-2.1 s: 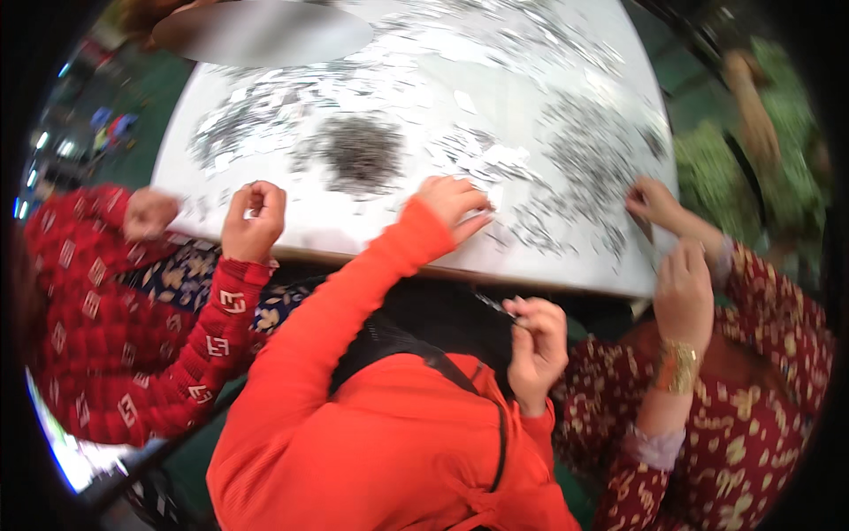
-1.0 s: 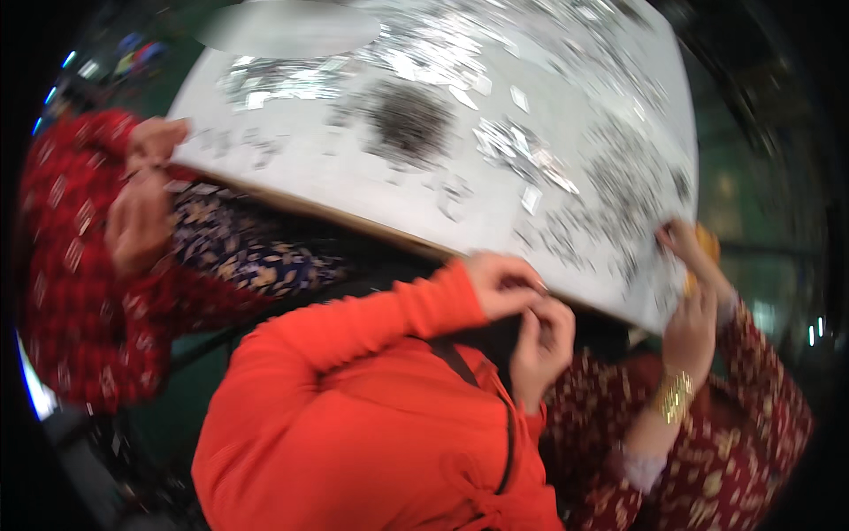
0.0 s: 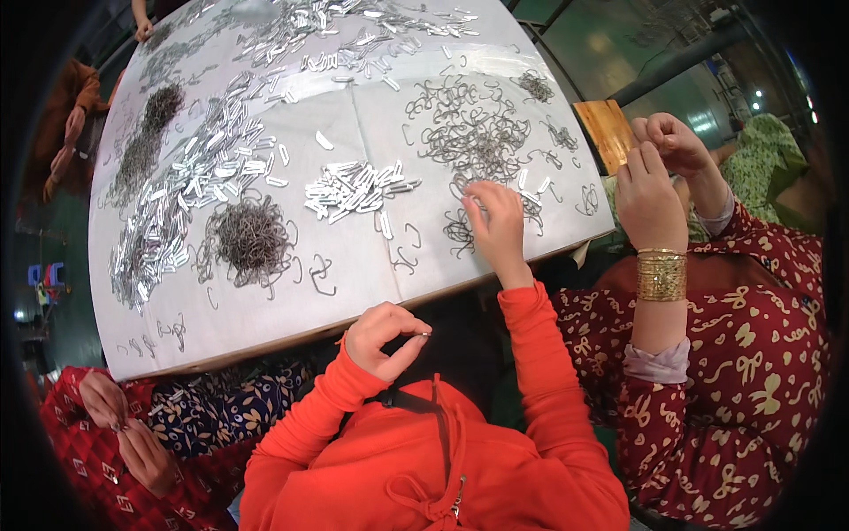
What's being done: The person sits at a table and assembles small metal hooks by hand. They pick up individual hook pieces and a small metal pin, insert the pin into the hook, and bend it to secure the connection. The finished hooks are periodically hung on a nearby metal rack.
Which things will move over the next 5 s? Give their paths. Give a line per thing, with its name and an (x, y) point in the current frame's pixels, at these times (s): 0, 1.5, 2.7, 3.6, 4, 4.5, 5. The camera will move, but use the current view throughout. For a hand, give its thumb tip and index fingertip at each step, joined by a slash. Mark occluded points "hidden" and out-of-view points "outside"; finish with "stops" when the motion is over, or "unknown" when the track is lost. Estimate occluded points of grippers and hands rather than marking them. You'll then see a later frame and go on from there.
flat silver clip: hidden hidden hidden hidden (367, 168) (418, 235) (390, 291)
small wire hook: hidden (437, 117) (448, 339) hidden hidden hidden hidden
left hand: (418, 340)/(423, 330) (420, 352)/(429, 348) (423, 342)/(428, 337) (365, 194)/(365, 189) (363, 191)/(366, 187) (417, 251)/(415, 238) (380, 297)/(388, 295)
right hand: (466, 205)/(469, 188) (436, 134)/(438, 133) (449, 353)/(451, 348) (439, 346)/(443, 346) (442, 340)/(444, 339) (447, 340)/(450, 338) (436, 344)/(439, 342)

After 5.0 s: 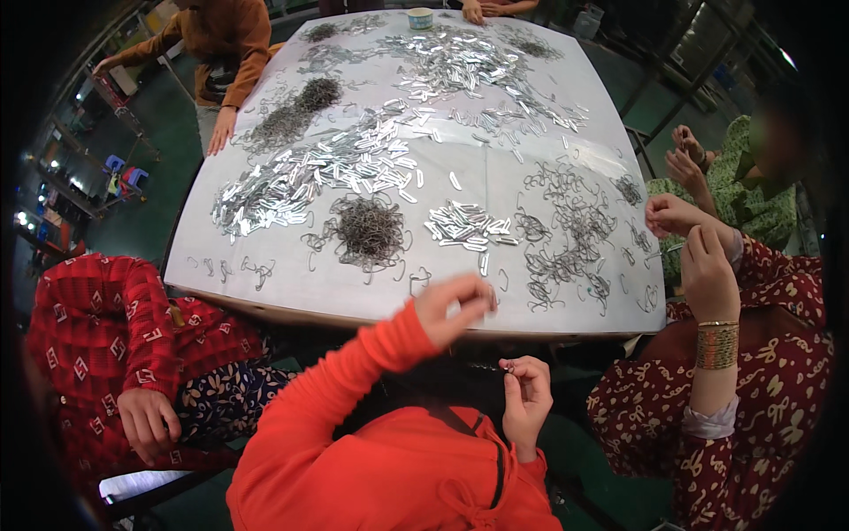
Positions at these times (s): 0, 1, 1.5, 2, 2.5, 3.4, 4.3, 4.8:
long chain of metal hooks and clips: (491, 368) (491, 370) (491, 371) (492, 374) (506, 368) (495, 364) (510, 360) (517, 361)
flat silver clip: (492, 304) (491, 460) (501, 391) (504, 359) (505, 341) hidden hidden hidden
small wire hook: hidden hidden hidden hidden hidden (536, 300) (562, 286) (530, 357)
left hand: (483, 306)/(489, 307) (532, 452)/(521, 459) outside unknown
right hand: (507, 376)/(512, 372) (502, 384)/(507, 380) (498, 388)/(502, 384) (501, 385)/(507, 380) (506, 380)/(513, 376) (540, 305)/(543, 300) (567, 288)/(568, 283) (524, 367)/(529, 366)

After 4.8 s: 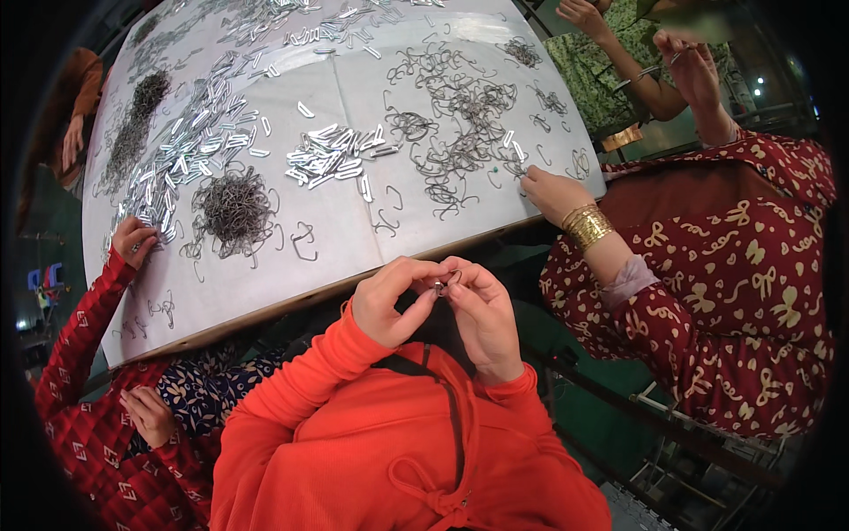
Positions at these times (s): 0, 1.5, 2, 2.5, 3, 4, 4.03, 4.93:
long chain of metal hooks and clips: (439, 287) (425, 295) (426, 281) (428, 283) (427, 284) (434, 310) stops
flat silver clip: hidden (349, 174) (418, 263) (424, 272) (425, 283) hidden hidden hidden
left hand: (429, 293)/(440, 270) (347, 185)/(341, 176) (418, 270)/(424, 258) (420, 279)/(426, 266) (420, 288)/(429, 275) (424, 313)/(435, 305) (425, 313)/(435, 305) (432, 317)/(440, 307)
right hand: (451, 291)/(455, 288) (440, 304)/(443, 299) (424, 294)/(432, 287) (430, 293)/(439, 289) (429, 293)/(439, 286) (443, 159)/(448, 155) (443, 155)/(448, 150) (437, 145)/(443, 142)

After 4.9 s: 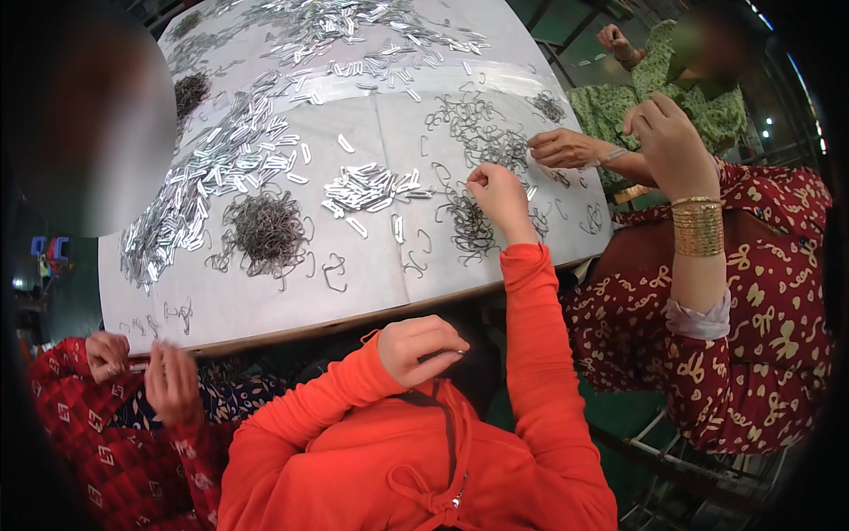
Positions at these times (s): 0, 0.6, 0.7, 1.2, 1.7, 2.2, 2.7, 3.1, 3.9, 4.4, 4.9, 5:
long chain of metal hooks and clips: (460, 352) (502, 323) (502, 324) (468, 322) (469, 325) (482, 330) (521, 310) (548, 323) outside outside outside outside
left hand: (452, 357)/(461, 348) (472, 358)/(476, 352) (472, 356)/(477, 349) (453, 331)/(466, 316) (457, 329)/(472, 307) (380, 283)/(389, 257) (398, 296)/(407, 286) (404, 281)/(414, 272) (420, 262)/(431, 254) (446, 296)/(457, 292) (480, 323)/(490, 320) (481, 324)/(491, 321)
right hand: (466, 189)/(472, 187) (459, 162)/(466, 161) (473, 161)/(478, 160) (490, 320)/(490, 310) (478, 325)/(488, 320) (504, 346)/(526, 341) (564, 326)/(584, 325) (627, 365)/(644, 368) unknown

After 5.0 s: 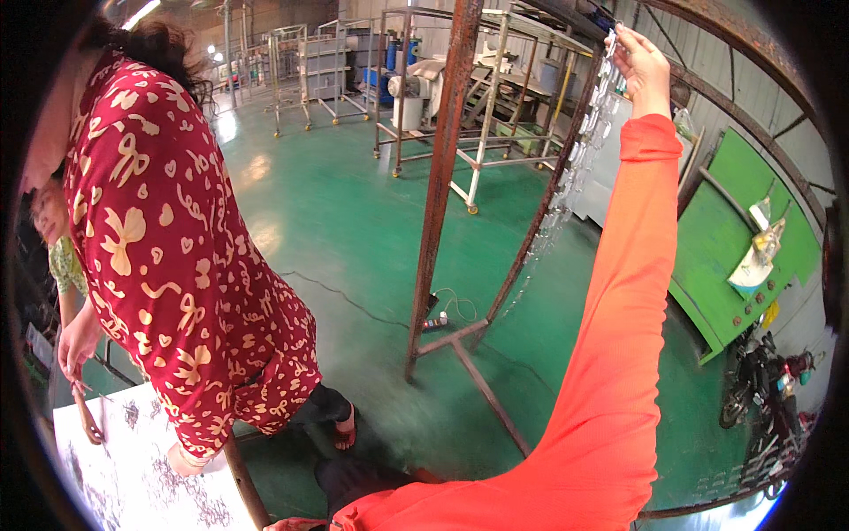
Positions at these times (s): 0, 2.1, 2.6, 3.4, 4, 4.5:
long chain of metal hooks and clips: (570, 173) (539, 216) (539, 216) (539, 216) hidden hidden
short metal hook and clip link: hidden hidden hidden (496, 300) (381, 387) (286, 490)
left hand: (280, 509)/(276, 501) (265, 528)/(266, 523) (260, 529)/(261, 524) outside/(268, 528) (278, 521)/(274, 514) outside
right hand: (621, 29)/(621, 27) (630, 122)/(621, 121) (494, 287)/(502, 280) (498, 288)/(502, 289) (387, 388)/(387, 384) (292, 507)/(280, 501)

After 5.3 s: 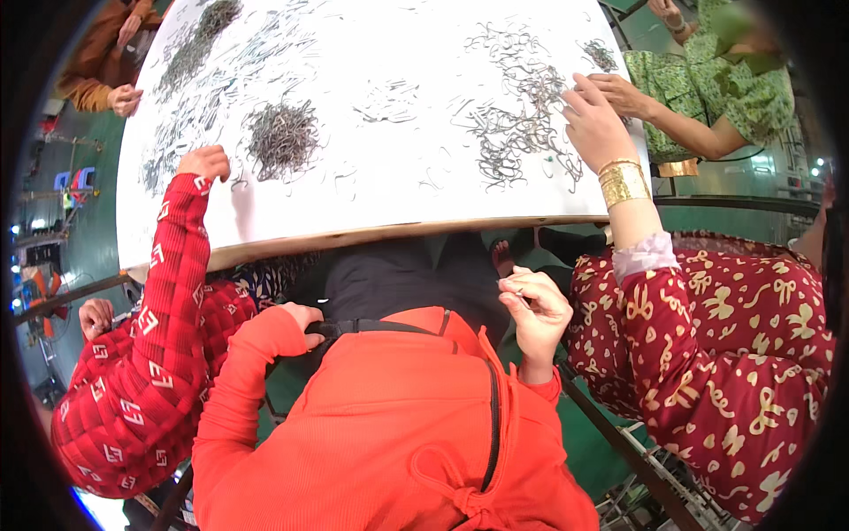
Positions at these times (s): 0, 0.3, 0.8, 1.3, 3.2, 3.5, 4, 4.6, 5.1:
short metal hook and clip link: (523, 295) (486, 282) (475, 273) (526, 276) (519, 257) (536, 276) (564, 297) (523, 284) (486, 255)
flat silver clip: (419, 134) (419, 134) (443, 144) (435, 160) stops
left hand: (323, 344)/(316, 325) (358, 253)/(356, 243) (437, 164)/(440, 154) (353, 206)/(347, 207) (314, 378)/(313, 336) (307, 345)/(318, 293) (432, 294)/(442, 263) (376, 261)/(382, 247) (377, 132)/(378, 127)
right hand: (504, 295)/(514, 287) (480, 284)/(485, 277) (461, 276)/(467, 267) (501, 270)/(511, 261) (510, 262)/(522, 253) (517, 274)/(529, 266) (541, 294)/(550, 287) (512, 288)/(521, 280) (474, 256)/(480, 251)

